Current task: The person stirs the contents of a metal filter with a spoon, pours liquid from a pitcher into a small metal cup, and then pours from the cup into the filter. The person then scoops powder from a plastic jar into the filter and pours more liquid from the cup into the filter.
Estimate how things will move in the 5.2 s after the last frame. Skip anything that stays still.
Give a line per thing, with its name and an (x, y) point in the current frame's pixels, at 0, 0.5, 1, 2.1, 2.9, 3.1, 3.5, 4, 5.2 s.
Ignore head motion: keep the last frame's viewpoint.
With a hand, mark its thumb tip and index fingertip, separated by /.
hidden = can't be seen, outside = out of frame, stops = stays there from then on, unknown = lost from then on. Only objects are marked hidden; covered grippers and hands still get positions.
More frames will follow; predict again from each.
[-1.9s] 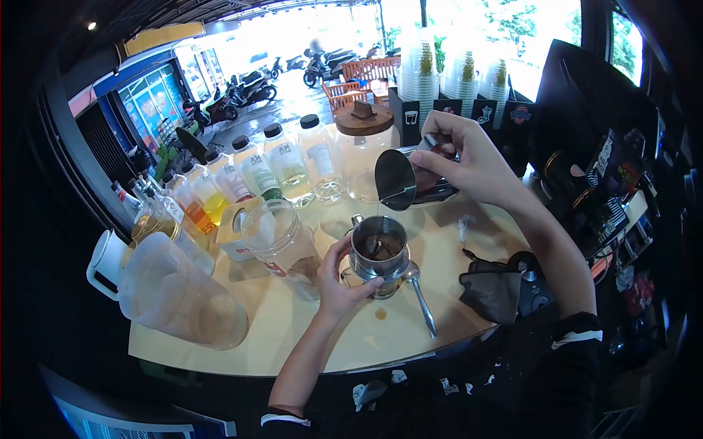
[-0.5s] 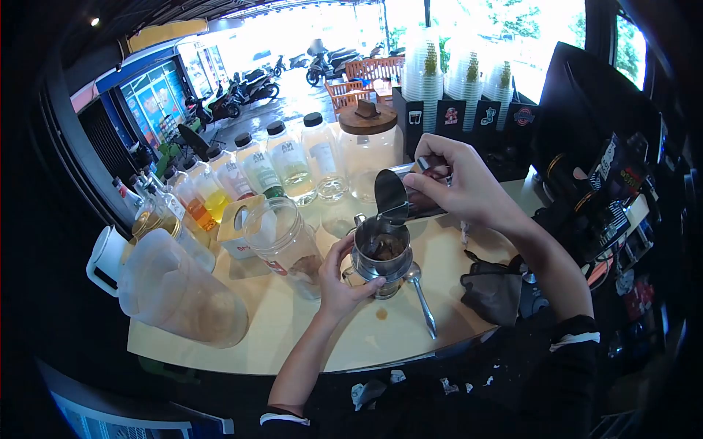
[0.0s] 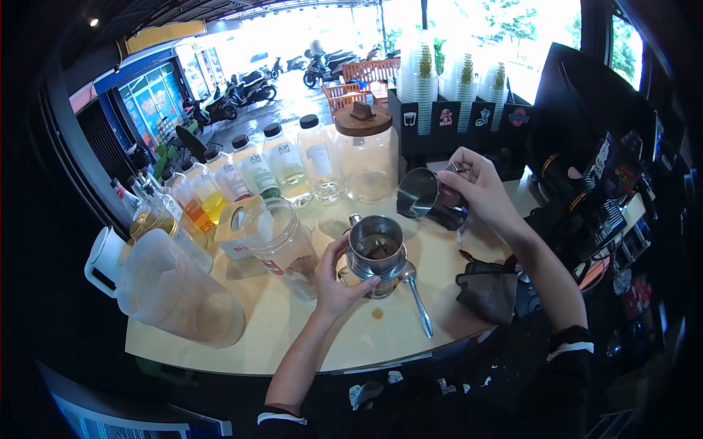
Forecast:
metal coffee filter: (376, 248) (376, 248) (375, 248) (376, 246) (378, 247) (377, 247) (377, 244) (374, 241) (376, 228)
small steel pouring cup: (431, 198) (423, 229) stops
metal spoon: (417, 299) (417, 299) (417, 299) (389, 243) (389, 242) (391, 234) (401, 250) (409, 240) (429, 224)
left hand: (379, 277)/(347, 232) (378, 275)/(348, 233) (378, 275)/(348, 233) (377, 275)/(350, 234) (379, 274)/(355, 237) (379, 275)/(351, 233) (403, 258)/(362, 226) (394, 260)/(363, 212) (378, 256)/(377, 195)
right hand: (439, 172)/(450, 175) (441, 206)/(445, 211) (441, 254)/(437, 241) (408, 251)/(404, 236) (405, 258)/(395, 242) (407, 246)/(404, 235) (417, 262)/(411, 245) (427, 260)/(416, 242) (436, 230)/(424, 227)

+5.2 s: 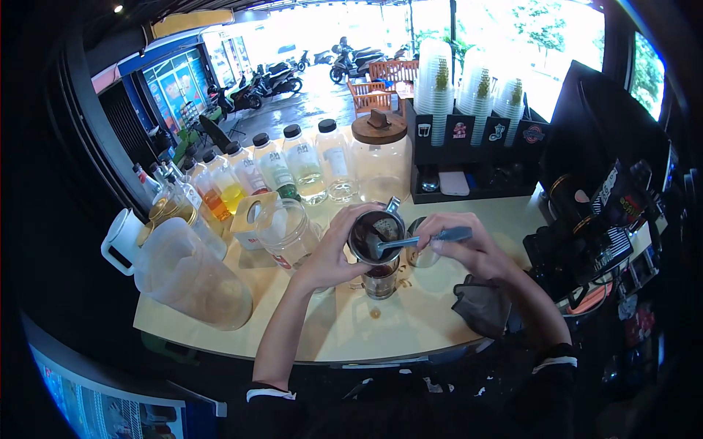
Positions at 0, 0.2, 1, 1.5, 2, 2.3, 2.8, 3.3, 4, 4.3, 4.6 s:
metal spoon: (420, 239) (417, 235) (421, 219) (419, 234) (422, 217) (414, 218) (419, 223) (420, 222) (419, 257) (413, 263) (400, 273)
left hand: (376, 261)/(380, 206) (376, 261)/(382, 205) (376, 261)/(384, 209) (377, 263)/(380, 206) (380, 265)/(384, 207) (380, 268)/(384, 208) (382, 262)/(371, 206) (384, 260)/(369, 206) (387, 262)/(365, 209) (391, 264)/(368, 210) (393, 264)/(368, 211)
right hand: (427, 245)/(417, 241) (429, 233)/(421, 235) (431, 211)/(416, 218) (429, 221)/(415, 228) (427, 201)/(414, 215) (417, 200)/(408, 214) (428, 209)/(421, 210) (427, 212)/(422, 215) (419, 273)/(426, 256) (422, 276)/(424, 260) (416, 293)/(408, 276)

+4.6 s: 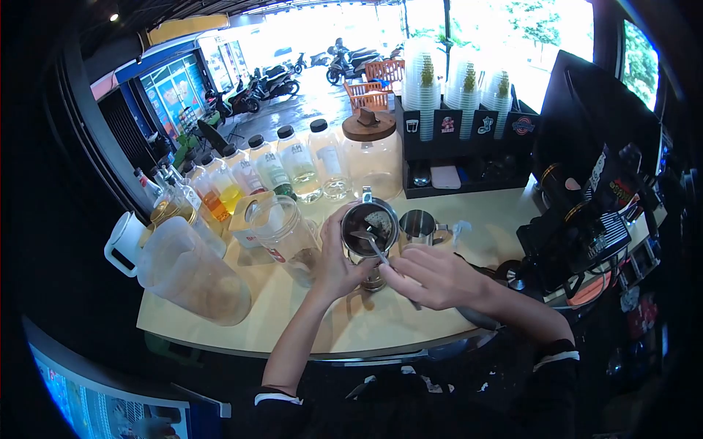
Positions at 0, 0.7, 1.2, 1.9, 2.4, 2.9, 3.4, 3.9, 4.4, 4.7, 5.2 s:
left hand: (381, 254)/(354, 203) (379, 243)/(340, 203) (382, 244)/(339, 205) (368, 248)/(339, 199) (368, 247)/(347, 196) (372, 243)/(349, 195) (374, 250)/(355, 198) (372, 253)/(355, 202) (369, 254)/(355, 205) stops

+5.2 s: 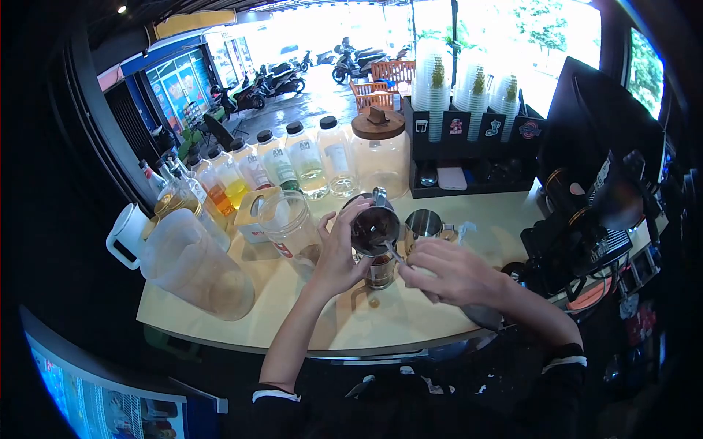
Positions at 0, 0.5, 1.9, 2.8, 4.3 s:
metal spoon: (398, 258) (399, 266) (398, 255) (396, 263) (423, 278)
right hand: (419, 285)/(408, 269) (419, 286)/(406, 274) (418, 277)/(411, 264) (417, 283)/(402, 270) (439, 298)/(426, 286)

